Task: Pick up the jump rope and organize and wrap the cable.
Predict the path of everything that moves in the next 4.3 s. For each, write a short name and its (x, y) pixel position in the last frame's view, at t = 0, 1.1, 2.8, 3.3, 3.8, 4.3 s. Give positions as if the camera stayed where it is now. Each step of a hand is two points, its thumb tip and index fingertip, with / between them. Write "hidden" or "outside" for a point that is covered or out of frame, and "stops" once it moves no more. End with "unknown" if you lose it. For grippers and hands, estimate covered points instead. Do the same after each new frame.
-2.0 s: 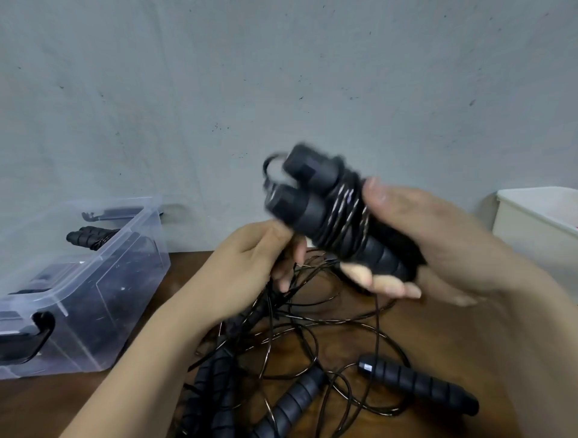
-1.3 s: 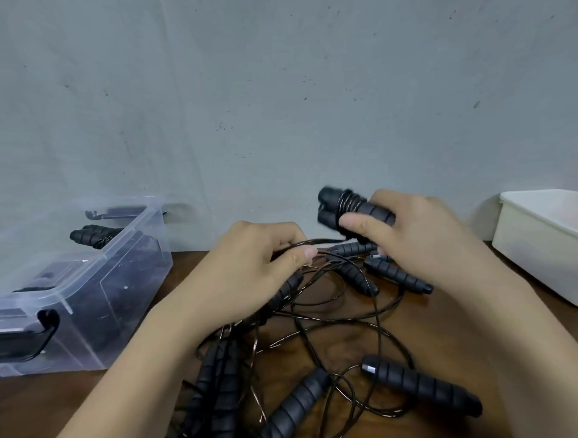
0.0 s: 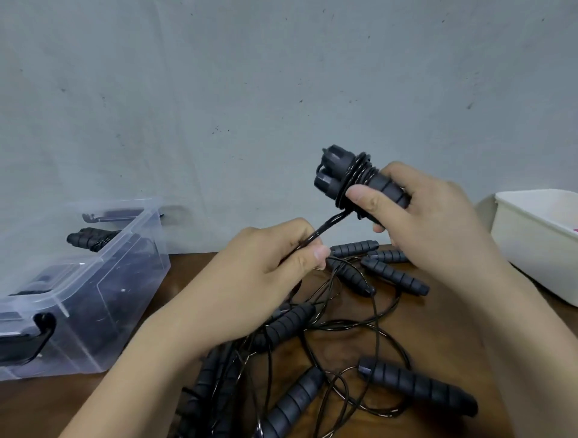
black jump rope with foam handles: (359, 185) (336, 229) (308, 186) (275, 202) (165, 229) (42, 205)
left hand: (324, 246)/(316, 269) (301, 253)/(283, 282) (300, 231)/(300, 255) (296, 192)/(306, 212) (188, 224)/(183, 223) (63, 229)/(39, 196)
right hand: (357, 184)/(378, 204) (376, 248)/(329, 261) (346, 197)/(324, 203) (294, 231)/(295, 219) (183, 282)/(189, 246) (120, 219)/(107, 207)

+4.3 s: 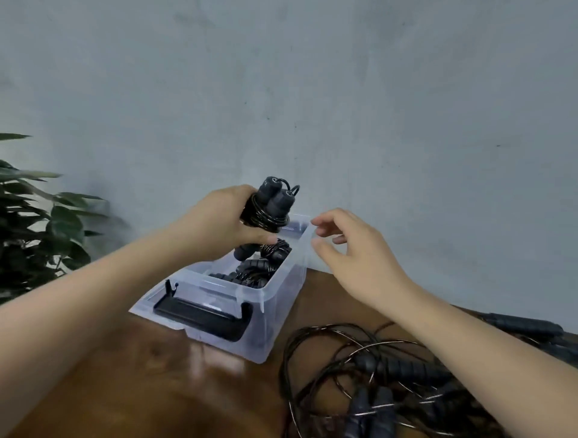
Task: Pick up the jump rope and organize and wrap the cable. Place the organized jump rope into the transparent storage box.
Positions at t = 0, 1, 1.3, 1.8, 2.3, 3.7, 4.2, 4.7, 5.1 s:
black jump rope with foam handles: (265, 215) (262, 258) (261, 256) (264, 242) stops
left hand: (278, 239)/(262, 207) (245, 280)/(256, 254) (246, 280)/(263, 246) (265, 248)/(271, 225) (359, 249)/(364, 237) outside outside/(501, 424) (481, 325)/(466, 347) (512, 364)/(487, 382)
right hand: (319, 240)/(311, 227) (280, 256)/(275, 266) (279, 255)/(272, 262) (318, 268)/(306, 241) (427, 306)/(404, 283) outside outside (482, 321)/(495, 321) (483, 327)/(495, 342)

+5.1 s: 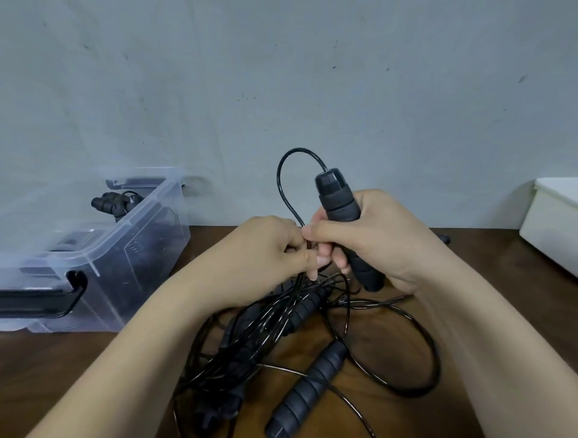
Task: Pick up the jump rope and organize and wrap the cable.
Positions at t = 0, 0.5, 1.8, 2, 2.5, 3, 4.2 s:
black jump rope with foam handles: (343, 221) (445, 174) (389, 206) (342, 233) (354, 224) (381, 209) (489, 161)
left hand: (327, 254)/(311, 275) (329, 258)/(316, 278) (314, 243)/(306, 265) (324, 256)/(309, 274) (329, 296)/(297, 299) (331, 256)/(321, 272) (353, 297)/(326, 310)
right hand: (306, 229)/(317, 240) (404, 160)/(415, 166) (344, 182)/(343, 199) (297, 236)/(316, 257) (314, 231)/(327, 240) (333, 192)/(339, 201) (432, 129)/(441, 140)

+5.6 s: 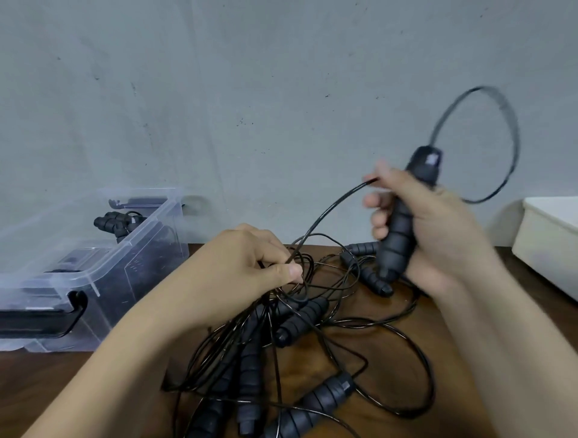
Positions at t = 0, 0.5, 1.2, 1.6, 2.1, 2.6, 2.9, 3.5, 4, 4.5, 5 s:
black jump rope with foam handles: (405, 217) (339, 245) (350, 250) (340, 251) (424, 204) (340, 251) (454, 195) (338, 249) (417, 207) (336, 244) (452, 189)
left hand: (300, 266)/(297, 282) (304, 268)/(297, 281) (297, 262)/(289, 273) (301, 270)/(298, 273) (283, 251)/(278, 263) (301, 260)/(294, 270) (287, 257)/(279, 270) (300, 259)/(290, 273) (295, 255)/(282, 272) (300, 262)/(288, 273) (276, 246)/(269, 263)
right hand: (375, 174)/(368, 184) (297, 244)/(308, 253) (306, 235)/(314, 236) (300, 242)/(304, 249) (396, 160)/(394, 171) (300, 235)/(307, 246) (422, 152)/(423, 159) (299, 237)/(306, 246) (385, 169)/(389, 174) (299, 240)/(303, 243) (414, 158)/(423, 159)

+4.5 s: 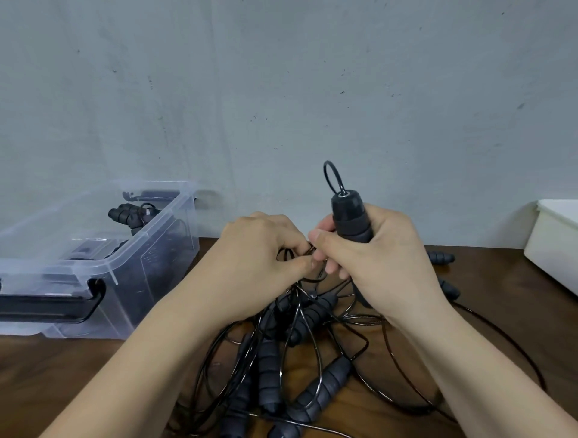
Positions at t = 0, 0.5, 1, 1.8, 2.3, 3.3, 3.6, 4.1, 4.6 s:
black jump rope with foam handles: (354, 239) (476, 187) (357, 245) (436, 205) (356, 257) (363, 253) (378, 243) (465, 204) (382, 237)
left hand: (318, 256)/(305, 267) (293, 240)/(285, 257) (308, 235)/(298, 252) (315, 254)/(308, 263) (307, 237)/(295, 252) (323, 248)/(321, 252) (319, 227)/(318, 239) (272, 222)/(268, 236) (332, 244)/(336, 231)
right hand: (317, 234)/(321, 238) (437, 155)/(446, 156) (317, 225)/(321, 236) (405, 171)/(418, 174) (316, 222)/(327, 231) (327, 225)/(337, 239) (346, 204)/(360, 219) (451, 154)/(467, 164) (353, 199)/(362, 212)

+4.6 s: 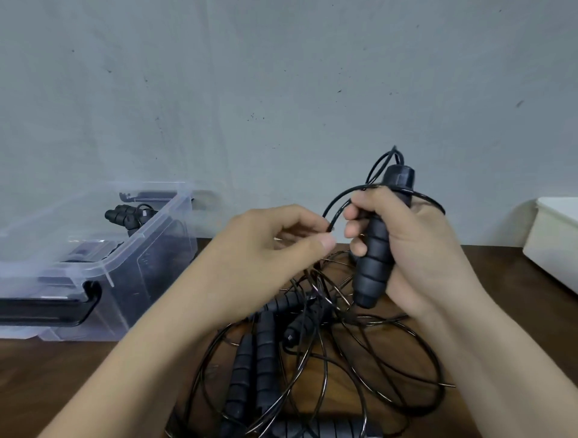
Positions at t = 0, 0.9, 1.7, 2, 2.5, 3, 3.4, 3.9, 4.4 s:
black jump rope with foam handles: (379, 237) (396, 232) (456, 206) (355, 271) (350, 276) (446, 213) (375, 251) (359, 276) (375, 271)
left hand: (329, 244)/(333, 231) (341, 278)/(325, 287) (289, 231)/(278, 275) (272, 200)/(271, 240) (301, 260)/(302, 277) (290, 228)/(303, 248) (287, 202)/(301, 220) (308, 232)/(305, 256) (330, 246)/(311, 267)
right hand: (350, 198)/(359, 211) (365, 192)/(375, 198) (446, 158)/(444, 166) (309, 246)/(310, 258) (300, 245)/(311, 257) (423, 158)/(436, 168) (342, 194)/(352, 207) (306, 228)/(318, 257) (318, 229)/(329, 264)

